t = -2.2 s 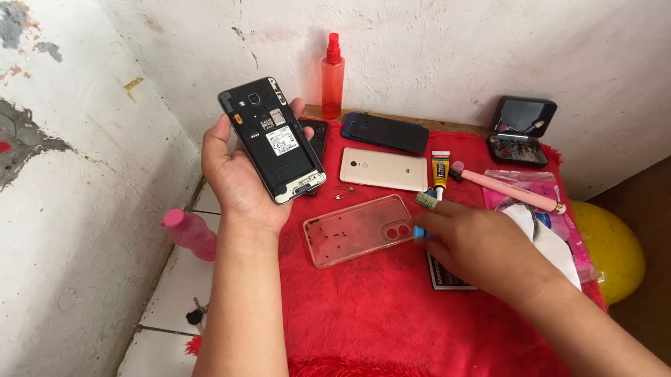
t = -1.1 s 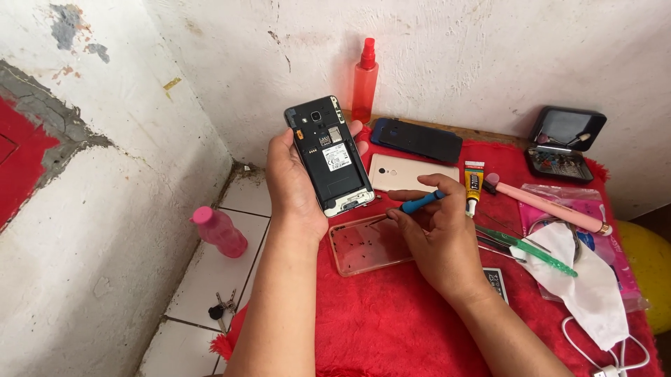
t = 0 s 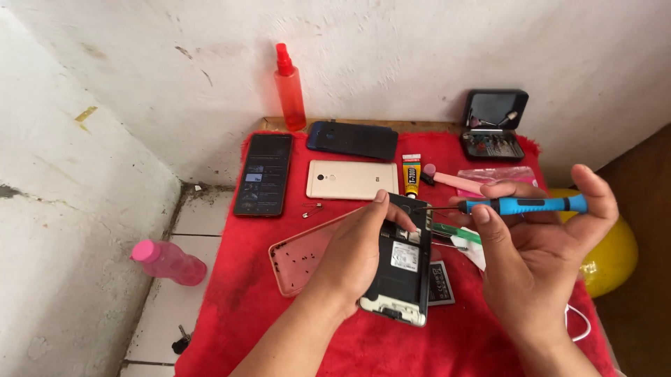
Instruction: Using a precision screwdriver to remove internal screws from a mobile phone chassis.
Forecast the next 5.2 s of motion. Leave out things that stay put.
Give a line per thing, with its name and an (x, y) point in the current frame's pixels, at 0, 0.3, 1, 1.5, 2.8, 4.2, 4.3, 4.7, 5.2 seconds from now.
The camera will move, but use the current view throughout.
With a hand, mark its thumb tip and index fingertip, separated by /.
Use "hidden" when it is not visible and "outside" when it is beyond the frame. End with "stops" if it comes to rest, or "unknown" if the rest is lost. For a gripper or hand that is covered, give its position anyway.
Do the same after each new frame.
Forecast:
black phone with back cover removed: (399, 260) (412, 268) (418, 273) (423, 278) (430, 277) (392, 256) (379, 256) (365, 254) (365, 257)
blue precision screwdriver: (505, 206) (510, 210) (525, 212) (523, 209) (520, 217) (469, 218) (467, 216) (441, 230) (443, 226)
left hand: (382, 190)/(410, 232) (403, 211)/(420, 227) (411, 213)/(418, 241) (419, 222)/(427, 251) (436, 247)/(434, 194) (384, 204)/(416, 186) (370, 195)/(408, 199) (366, 193)/(391, 198) (368, 192)/(395, 203)
right hand: (484, 211)/(566, 177) (482, 216)/(581, 173) (493, 215)/(618, 181) (499, 210)/(591, 177) (493, 218)/(598, 206) (525, 213)/(517, 240) (488, 230)/(495, 211) (460, 236)/(467, 253) (448, 244)/(457, 222)

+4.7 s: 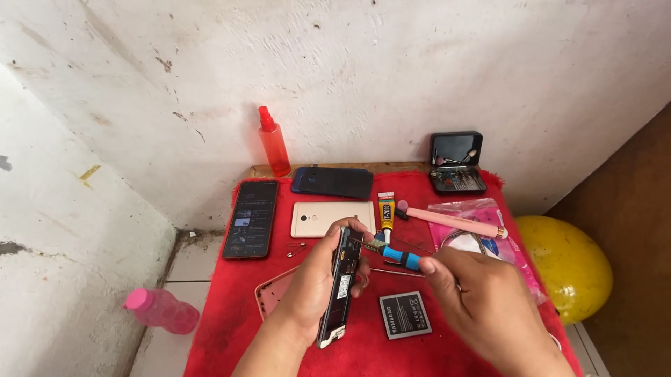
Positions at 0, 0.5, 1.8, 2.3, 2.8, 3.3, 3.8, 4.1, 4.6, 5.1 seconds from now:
black phone with back cover removed: (342, 286) (341, 288) (213, 238) (209, 237) (239, 243) (361, 313) (375, 323) (375, 321) (375, 321) (372, 314)
blue precision screwdriver: (409, 260) (411, 255) (356, 266) (343, 278) (367, 263) (463, 231) (462, 231) (460, 231) (459, 232) (466, 234)
left hand: (339, 229)/(363, 233) (341, 228)/(366, 237) (173, 209)/(170, 205) (165, 206)/(169, 202) (199, 195)/(217, 195) (367, 238)/(382, 251) (384, 244)/(395, 264) (387, 247)/(393, 262) (388, 244)/(390, 260) (354, 228)/(405, 243)
right hand: (425, 264)/(435, 279) (416, 272)/(425, 251) (350, 277)/(365, 238) (337, 293)/(349, 276) (363, 273)/(378, 259) (452, 237)/(513, 204) (450, 239)/(513, 201) (445, 241)/(510, 199) (444, 241)/(507, 203) (450, 240)/(518, 208)

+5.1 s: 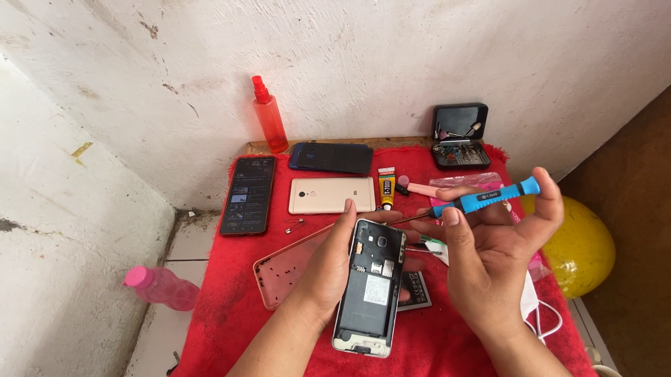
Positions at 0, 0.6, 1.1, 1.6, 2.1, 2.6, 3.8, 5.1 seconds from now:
black phone with back cover removed: (370, 287) (371, 281) (371, 281) (352, 258) (345, 256) (341, 257) (335, 253) (337, 254)
blue precision screwdriver: (469, 203) (455, 215) (449, 215) (425, 218) (420, 219) stops
left hand: (352, 200)/(404, 215) (352, 205)/(402, 211) (353, 203)/(402, 212) (330, 194)/(374, 184) (323, 191)/(369, 192) (324, 194)/(368, 192) (313, 189)/(358, 186) (317, 190)/(365, 184)
right hand: (452, 210)/(526, 174) (438, 226)/(507, 196) (434, 227)/(500, 195) (425, 228)/(475, 210) (429, 231)/(443, 216) (420, 243)/(439, 217) (417, 244)/(430, 223) (421, 239)/(436, 219)

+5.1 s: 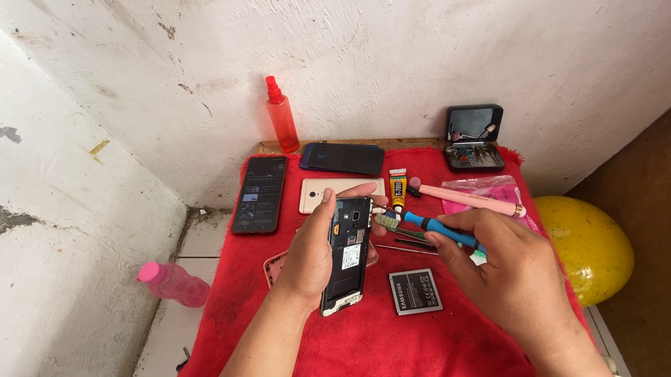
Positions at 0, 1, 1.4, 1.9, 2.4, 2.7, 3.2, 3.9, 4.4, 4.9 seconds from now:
black phone with back cover removed: (348, 256) (339, 256) (338, 256) (344, 257) (344, 257) (344, 259) (338, 255) (220, 203) (220, 204) (360, 274)
blue precision screwdriver: (431, 225) (418, 229) (416, 227) (422, 226) (422, 229) (420, 228) (420, 227) (354, 263) (350, 265) (476, 210)
left hand: (330, 190)/(377, 186) (330, 189)/(376, 198) (331, 189)/(374, 199) (336, 191)/(379, 200) (336, 192)/(381, 202) (337, 194)/(380, 202) (334, 189)/(372, 197) (177, 180)/(195, 165) (177, 179)/(186, 168) (366, 200)/(379, 216)
right hand: (434, 242)/(450, 222) (422, 249)/(431, 219) (423, 242)/(434, 231) (425, 240)/(438, 221) (420, 245)/(439, 214) (417, 239)/(433, 226) (422, 239)/(436, 220) (355, 271)/(361, 260) (349, 275)/(354, 261) (470, 222)/(493, 208)

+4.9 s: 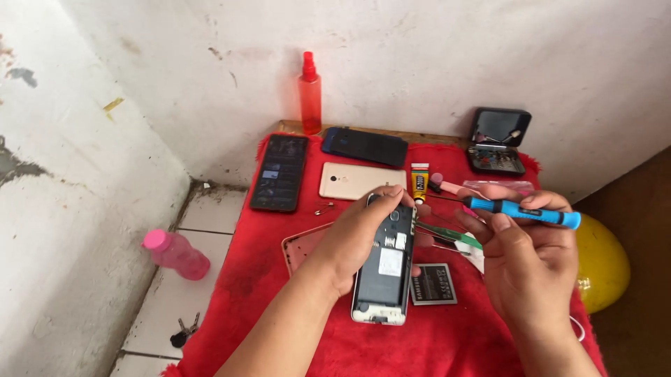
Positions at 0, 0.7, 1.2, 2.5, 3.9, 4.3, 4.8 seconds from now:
black phone with back cover removed: (386, 260) (393, 267) (389, 264) (395, 258) (379, 240) (377, 241) (374, 241)
blue precision screwdriver: (507, 208) (496, 214) (494, 214) (496, 232) (450, 232) (447, 230) (438, 235)
left hand: (400, 187)/(410, 205) (409, 194)/(415, 207) (412, 203)/(417, 207) (377, 180)/(429, 192) (368, 175)/(409, 174) stops
right hand: (499, 219)/(526, 208) (488, 224)/(511, 215) (486, 220)/(508, 211) (481, 237)/(503, 228) (460, 242)/(470, 228) (446, 253)/(468, 219) (443, 246)/(471, 257)

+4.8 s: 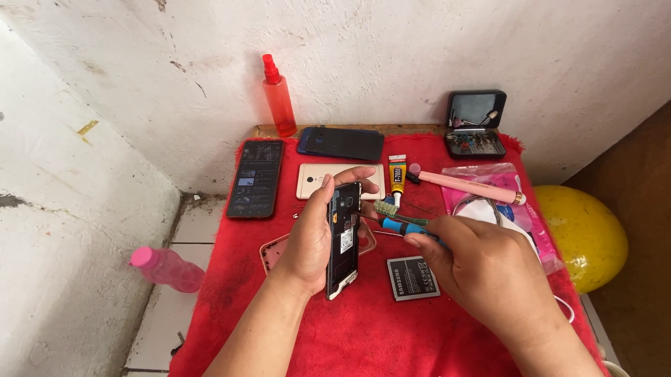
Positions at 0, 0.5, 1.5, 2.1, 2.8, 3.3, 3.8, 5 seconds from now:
black phone with back cover removed: (344, 241) (342, 240) (261, 190) (229, 171) (365, 225) (382, 241) (391, 251) (394, 255)
blue precision screwdriver: (409, 228) (409, 232) (423, 209) (339, 251) (475, 197) (464, 205) (486, 190) (480, 193)
left hand: (329, 177)/(372, 173) (327, 177)/(372, 173) (260, 178)/(239, 146) (222, 158)/(207, 146) (363, 203)/(376, 185) (377, 191)/(392, 206) (387, 203)/(392, 224) (399, 211)/(410, 227)
right hand: (414, 240)/(444, 249) (402, 254)/(423, 229) (431, 210)/(427, 208) (332, 262)/(336, 251) (460, 203)/(481, 191) (448, 213)/(468, 202) (473, 196)/(551, 154) (458, 198)/(532, 163)

